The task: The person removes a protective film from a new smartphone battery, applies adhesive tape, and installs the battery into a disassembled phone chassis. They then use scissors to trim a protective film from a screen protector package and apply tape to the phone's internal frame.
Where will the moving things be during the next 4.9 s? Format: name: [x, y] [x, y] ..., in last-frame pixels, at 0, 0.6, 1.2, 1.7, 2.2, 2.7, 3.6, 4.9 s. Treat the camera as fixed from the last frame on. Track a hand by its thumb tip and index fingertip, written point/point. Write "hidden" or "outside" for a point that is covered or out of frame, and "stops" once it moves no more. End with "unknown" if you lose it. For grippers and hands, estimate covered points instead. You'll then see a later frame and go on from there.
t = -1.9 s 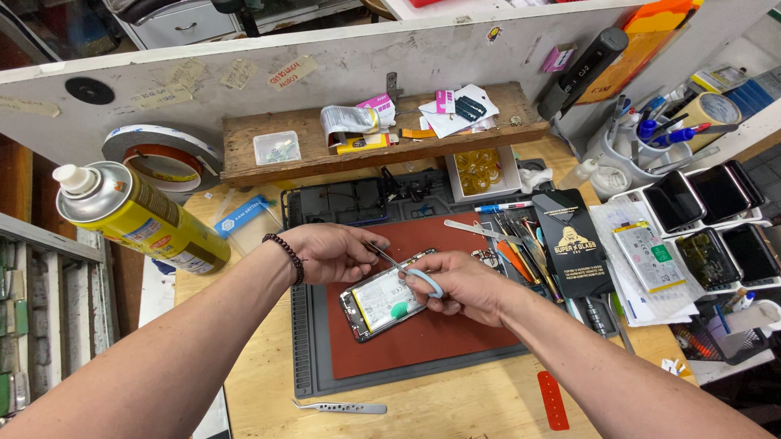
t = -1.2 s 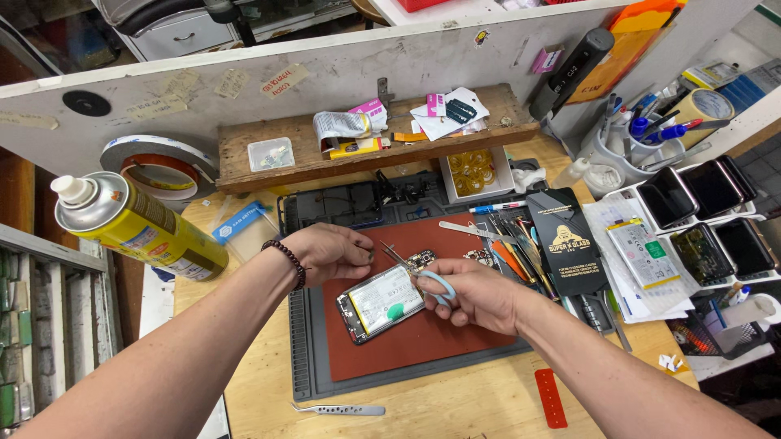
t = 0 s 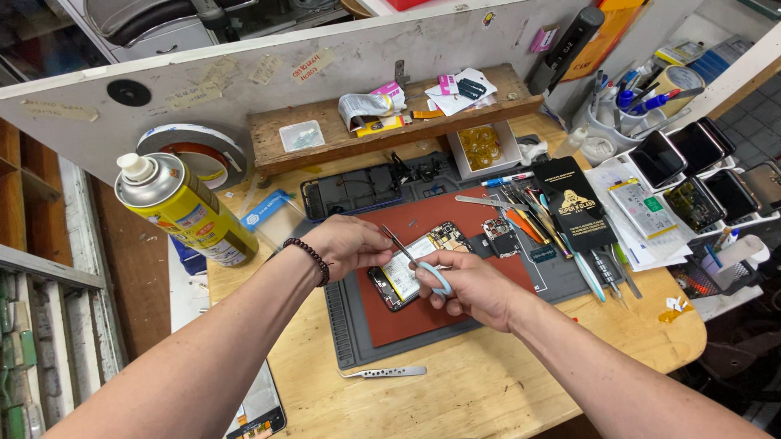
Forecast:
scissors with light blue handles: [417, 263] [428, 253] [426, 252] [458, 237] [530, 285] [539, 307] stops
reddish-brown tape roll: [198, 165] [198, 165] [198, 165] [198, 165] [198, 165] [198, 165] [198, 165] [155, 196]
left hand: [388, 240]/[389, 236] [392, 241]/[390, 233] [390, 245]/[386, 236] [381, 238]/[382, 234] [357, 244]/[352, 245] [348, 232]/[349, 236] [207, 160]/[193, 157] [149, 185]/[134, 202]
right hand: [418, 273]/[412, 274] [422, 264]/[418, 269] [415, 265]/[417, 272] [446, 254]/[446, 247] [528, 308]/[529, 287] [430, 220]/[431, 211] [242, 140]/[238, 126] [253, 115]/[257, 104]

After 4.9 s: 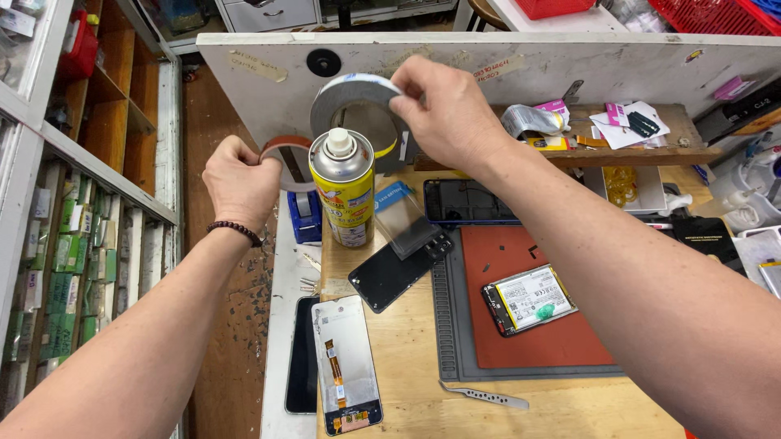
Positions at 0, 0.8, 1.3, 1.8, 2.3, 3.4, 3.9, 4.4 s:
large dark gray tape roll: [361, 124] [491, 186] [493, 252] [515, 249] [458, 331] [447, 331] [450, 323] [460, 321]
reddish-brown tape roll: [290, 162] [340, 134] stops
left hand: [273, 147]/[258, 160] [311, 237]/[304, 240] [483, 217]/[492, 211] [504, 253]/[479, 231] [472, 265]/[458, 270] [437, 255]/[449, 267] [440, 249]/[449, 259] [450, 246]/[457, 254]
right hand: [395, 102]/[401, 92] [542, 178]/[533, 170] [517, 222]/[507, 216] [501, 227]/[495, 227] [530, 225]/[528, 213] [516, 229]/[508, 226] [507, 242]/[503, 237] [514, 227]/[511, 220]

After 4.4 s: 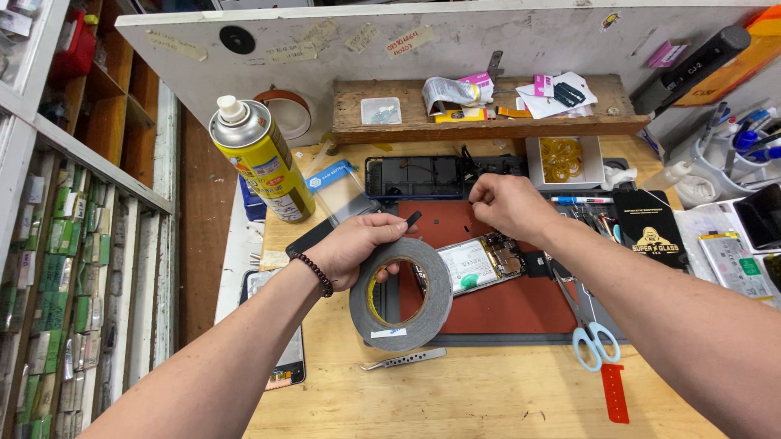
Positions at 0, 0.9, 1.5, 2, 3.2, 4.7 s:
large dark gray tape roll: [400, 294] [407, 297] [402, 302] [407, 289] [418, 277] [429, 272]
left hand: [403, 226]/[413, 234] [417, 228]/[426, 232] [420, 233]/[425, 236] [416, 224]/[419, 234] [408, 216]/[408, 226] [419, 210]/[426, 218]
right hand: [476, 208]/[475, 202] [437, 217]/[436, 202] [437, 221]/[434, 204] [436, 207]/[434, 194] [468, 203]/[465, 194] [434, 205]/[431, 211]

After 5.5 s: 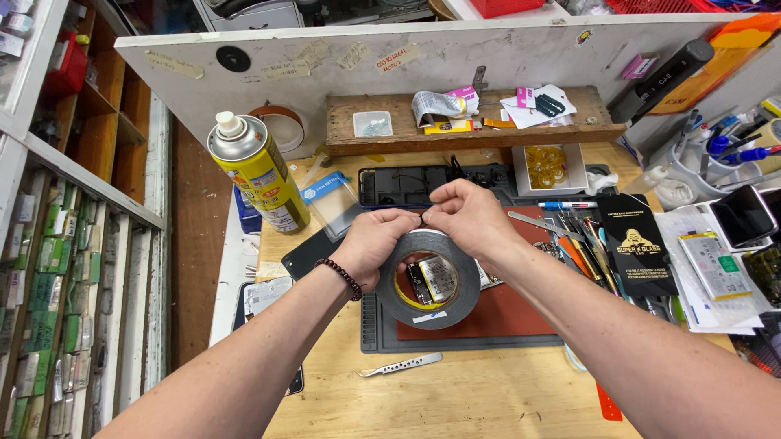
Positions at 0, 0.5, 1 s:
large dark gray tape roll: [427, 279] [429, 284] [456, 292]
left hand: [416, 218]/[425, 224] [416, 223]/[427, 228] [452, 228]/[461, 239]
right hand: [425, 216]/[433, 204] [437, 209]/[435, 204] [549, 272]/[554, 264]

